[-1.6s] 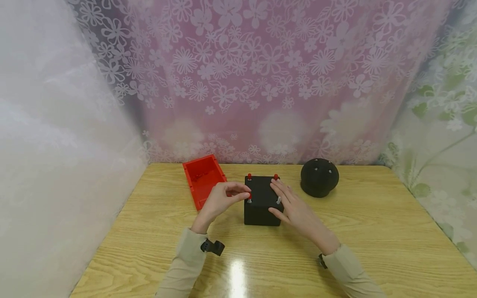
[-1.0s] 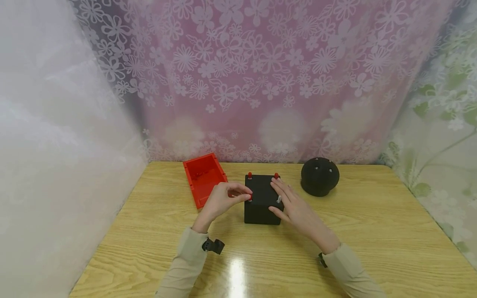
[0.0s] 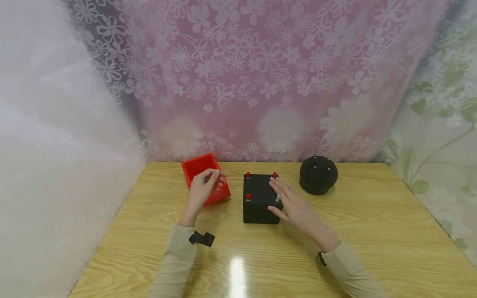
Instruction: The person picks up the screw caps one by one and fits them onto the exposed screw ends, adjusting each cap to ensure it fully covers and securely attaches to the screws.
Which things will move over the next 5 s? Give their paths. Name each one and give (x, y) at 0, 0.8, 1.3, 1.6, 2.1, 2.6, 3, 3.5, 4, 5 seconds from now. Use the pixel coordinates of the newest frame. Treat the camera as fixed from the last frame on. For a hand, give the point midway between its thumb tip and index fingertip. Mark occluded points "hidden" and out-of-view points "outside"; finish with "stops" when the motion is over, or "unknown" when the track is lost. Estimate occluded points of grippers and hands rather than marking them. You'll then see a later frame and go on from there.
red screw cap: hidden hidden hidden hidden hidden hidden (215, 173) (216, 172) (220, 173) (251, 175)
left hand: (228, 173) (216, 162) (213, 174) (213, 169) (219, 180) (218, 178) (221, 173) (221, 171) (225, 171) (256, 173)

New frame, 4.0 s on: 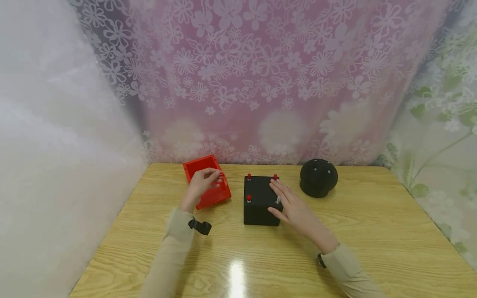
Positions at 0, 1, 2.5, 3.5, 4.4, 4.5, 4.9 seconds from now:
red screw cap: (221, 174) (252, 176) (280, 197) stops
left hand: (226, 173) (257, 174) (286, 191) (287, 194) (286, 197) (285, 196) (275, 182)

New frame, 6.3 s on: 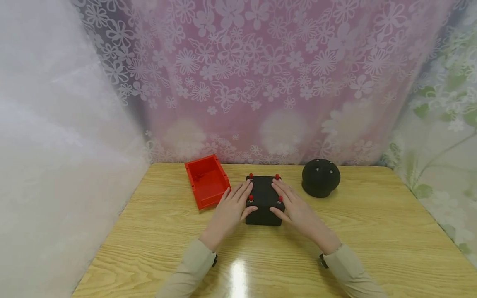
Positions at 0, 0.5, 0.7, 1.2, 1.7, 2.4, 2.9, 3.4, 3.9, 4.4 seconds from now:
black cube block with screws: (265, 200) (264, 200) (264, 200) (264, 199) (263, 196) (261, 190) (259, 184) (259, 180) (258, 176) (258, 176)
red screw cap: (251, 198) (251, 198) (251, 198) (250, 197) (250, 193) (248, 186) (247, 180) (247, 176) (246, 171) (246, 171)
red screw cap: (280, 199) (280, 199) (280, 199) (280, 197) (278, 194) (276, 186) (274, 181) (273, 176) (272, 172) (271, 171)
left hand: (259, 197) (259, 196) (259, 195) (259, 195) (258, 191) (256, 184) (256, 179) (255, 174) unknown
right hand: (276, 197) (278, 197) (282, 198) (280, 197) (278, 194) (276, 187) (276, 182) (275, 177) (274, 172) (273, 171)

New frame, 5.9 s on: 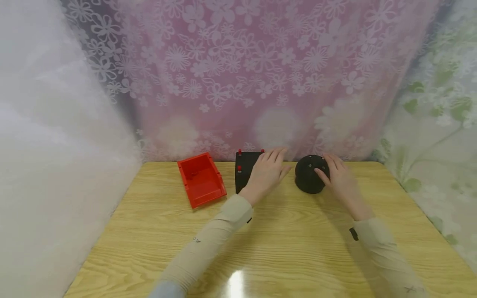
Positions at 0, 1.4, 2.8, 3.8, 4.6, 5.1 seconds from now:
black dome with screws: (312, 174) (314, 175) (311, 182) (306, 190) (300, 196) (296, 199)
right hand: (324, 163) (326, 166) (322, 176) (317, 184) (311, 189) (306, 192)

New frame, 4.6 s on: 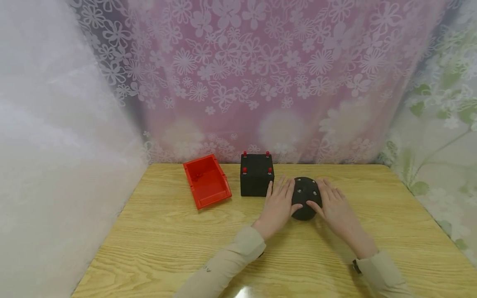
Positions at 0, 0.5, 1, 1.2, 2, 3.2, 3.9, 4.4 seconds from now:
black dome with screws: (305, 198) (300, 201) (293, 204) (290, 205) (279, 207) (260, 207) stops
left hand: (303, 192) (298, 195) (291, 199) (287, 200) (276, 203) (257, 204) (256, 204) (239, 182)
right hand: (316, 191) (311, 194) (305, 197) (302, 198) (290, 200) (270, 199) stops

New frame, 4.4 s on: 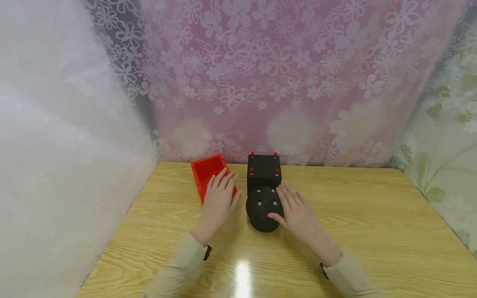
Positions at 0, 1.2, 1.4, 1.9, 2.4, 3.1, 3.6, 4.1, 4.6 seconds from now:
red screw cap: hidden hidden hidden hidden hidden (219, 177) (226, 176) (236, 178) (245, 180)
left hand: (245, 182) (218, 166) (217, 170) (218, 170) (218, 172) (224, 177) (231, 176) (242, 176) (250, 177)

